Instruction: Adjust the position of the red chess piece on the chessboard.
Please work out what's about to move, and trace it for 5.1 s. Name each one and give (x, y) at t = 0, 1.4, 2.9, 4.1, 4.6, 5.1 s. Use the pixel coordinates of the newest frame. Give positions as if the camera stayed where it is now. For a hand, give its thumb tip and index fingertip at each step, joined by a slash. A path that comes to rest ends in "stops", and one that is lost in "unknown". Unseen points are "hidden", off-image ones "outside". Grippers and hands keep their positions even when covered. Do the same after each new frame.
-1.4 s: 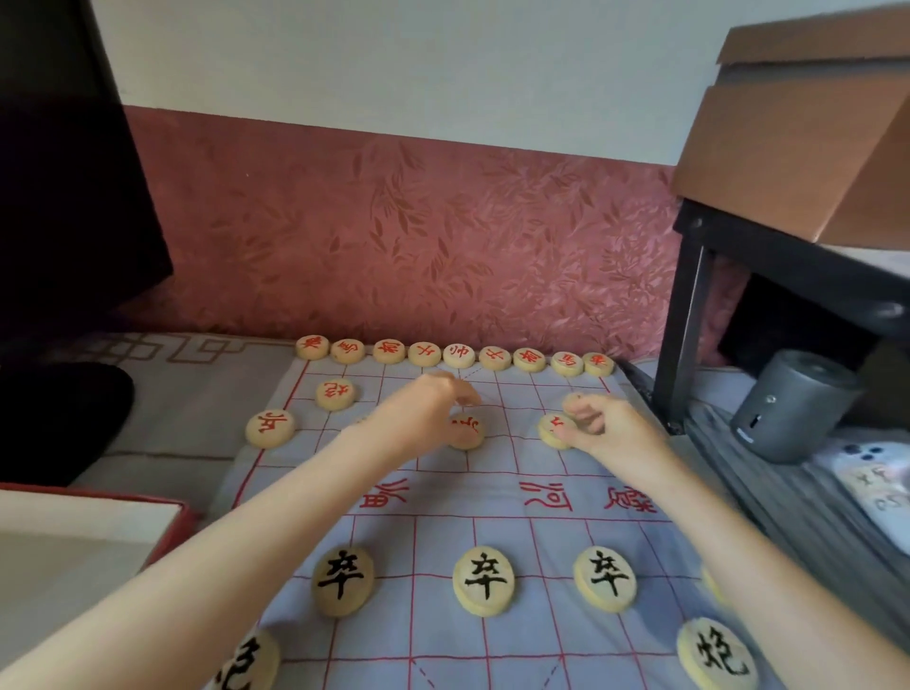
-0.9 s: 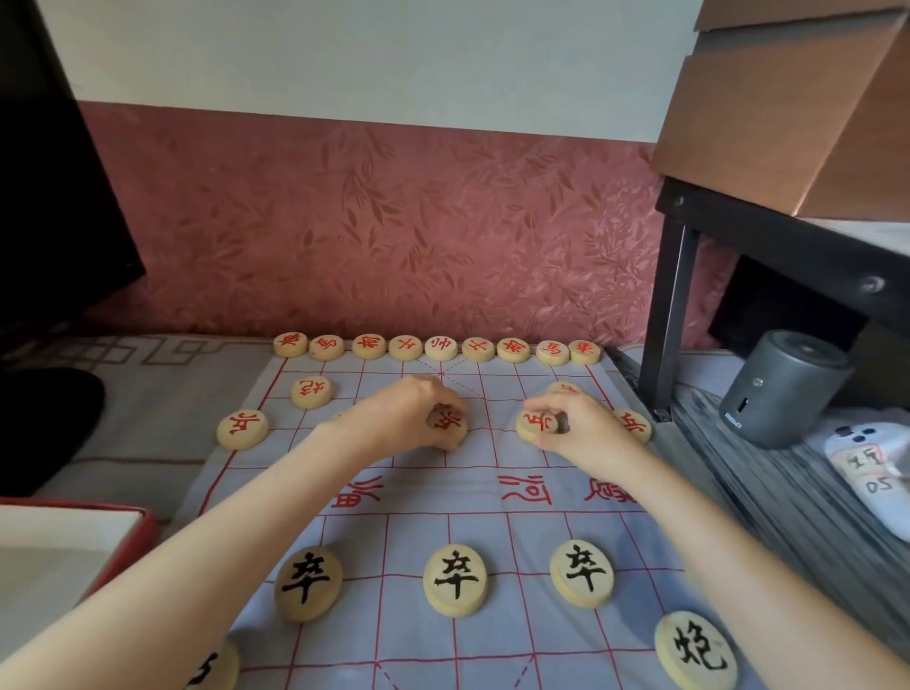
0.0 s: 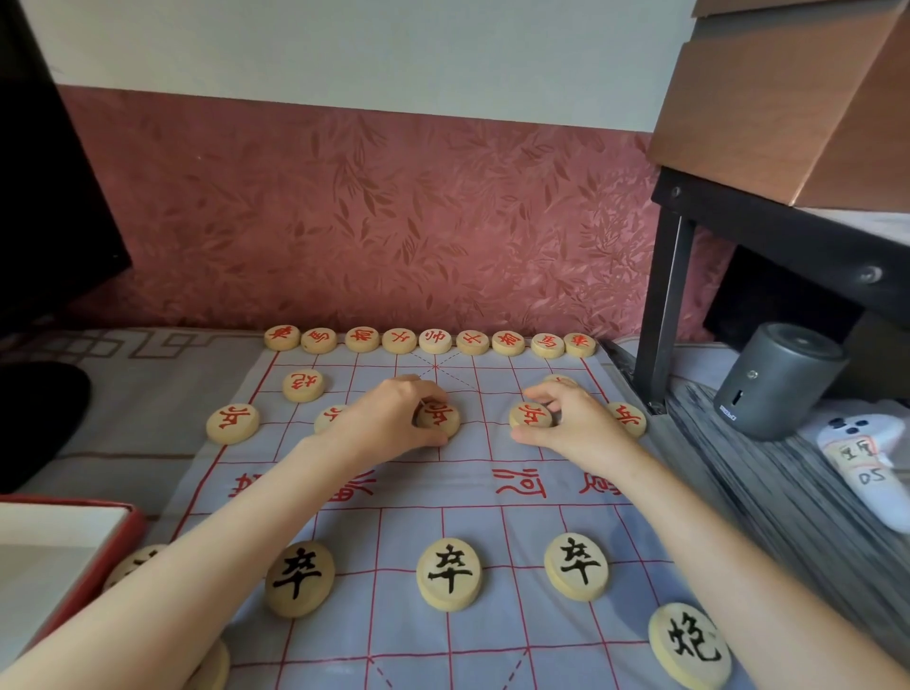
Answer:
left hand: (450, 434)/(450, 389) (566, 404)/(574, 380) (579, 404)/(563, 369) (588, 399)/(563, 363) (423, 337)/(417, 323) (234, 352)/(246, 337)
right hand: (509, 428)/(520, 388) (597, 419)/(626, 403) (607, 430)/(611, 394) (608, 436)/(611, 385) (526, 388)/(529, 345) (287, 389)/(295, 348)

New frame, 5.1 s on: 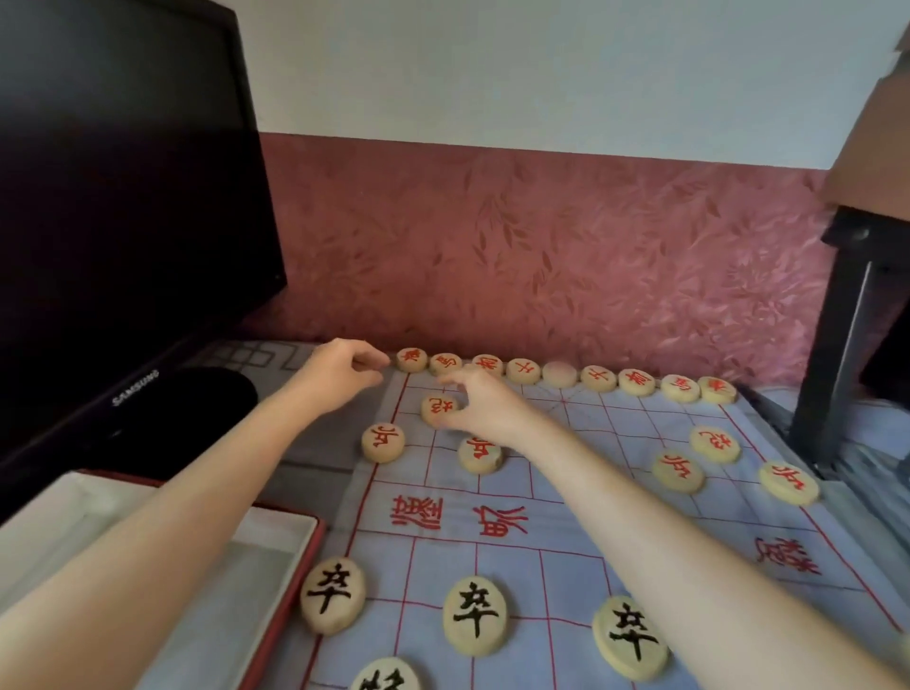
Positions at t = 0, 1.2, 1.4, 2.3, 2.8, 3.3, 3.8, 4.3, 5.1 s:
left hand: (382, 374)/(390, 359) (426, 363)/(411, 338) (427, 364)/(415, 344) (427, 363)/(419, 339) (426, 374)/(416, 344) (423, 374)/(417, 346) (421, 375)/(417, 347) (428, 353)/(415, 321) (489, 371)/(501, 352)
right hand: (431, 414)/(434, 374) (428, 370)/(441, 348) (443, 374)/(430, 344) (437, 366)/(439, 342) (431, 372)/(444, 346) (430, 371)/(444, 347) (427, 371)/(446, 348) (452, 356)/(467, 325) (509, 375)/(513, 348)

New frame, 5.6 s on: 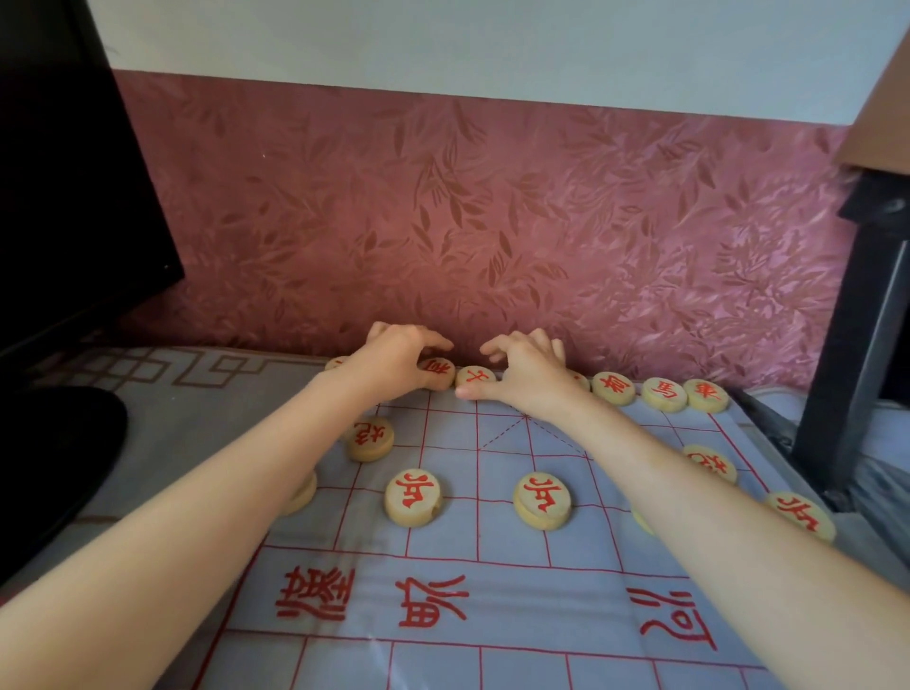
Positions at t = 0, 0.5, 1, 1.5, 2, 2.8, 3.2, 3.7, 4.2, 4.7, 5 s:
left hand: (452, 377)/(455, 340) (447, 377)/(452, 347) (446, 379)/(449, 354) (458, 372)/(457, 337) (537, 381)/(534, 349) (535, 393)/(541, 350) (546, 386)/(518, 353) (550, 388)/(542, 345) (540, 386)/(543, 349) (545, 390)/(544, 348) (589, 392)/(590, 359)
right hand: (452, 387)/(478, 347) (475, 392)/(469, 347) (458, 387)/(466, 354) (489, 376)/(493, 345) (574, 401)/(546, 360) (567, 397)/(549, 363) (549, 396)/(555, 365) (552, 395)/(557, 358) (557, 392)/(554, 360) (564, 396)/(557, 353) (672, 392)/(631, 370)

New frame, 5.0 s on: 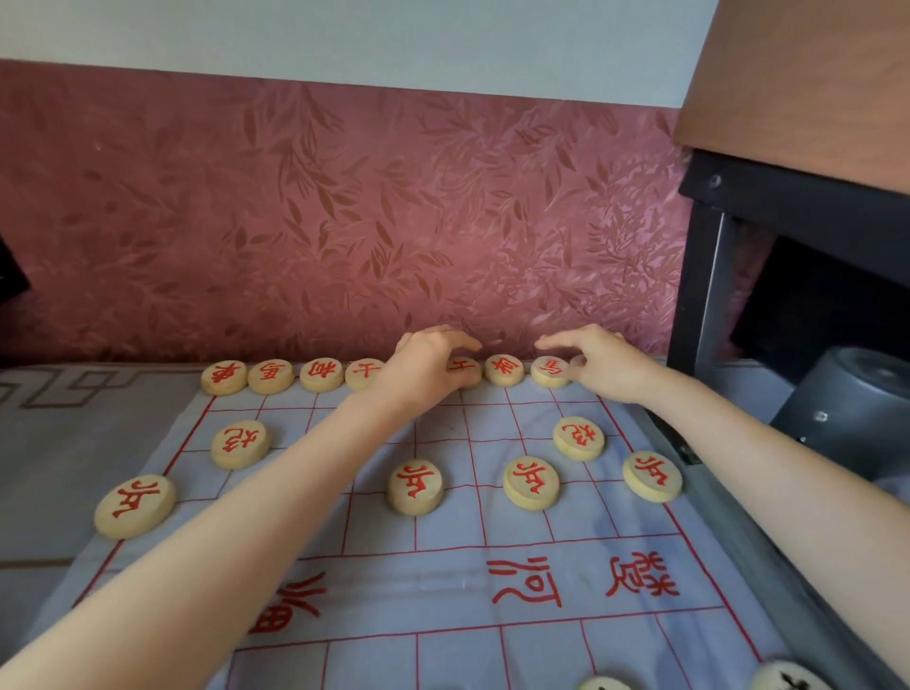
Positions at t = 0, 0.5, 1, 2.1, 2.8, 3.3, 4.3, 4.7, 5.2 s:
left hand: (477, 376)/(478, 343) (514, 371)/(523, 348) (524, 375)/(518, 337) (521, 380)/(505, 345) (511, 385)/(521, 370) (530, 395)/(543, 367) (517, 387)/(537, 367) (512, 376)/(532, 366) (518, 377)/(507, 354)
right hand: (558, 368)/(520, 351) (542, 370)/(535, 339) (528, 380)/(524, 340) (527, 376)/(535, 348) (564, 350)/(566, 329) (595, 376)/(575, 353) (572, 375)/(589, 354) (572, 364)/(560, 327) (526, 383)/(526, 352)

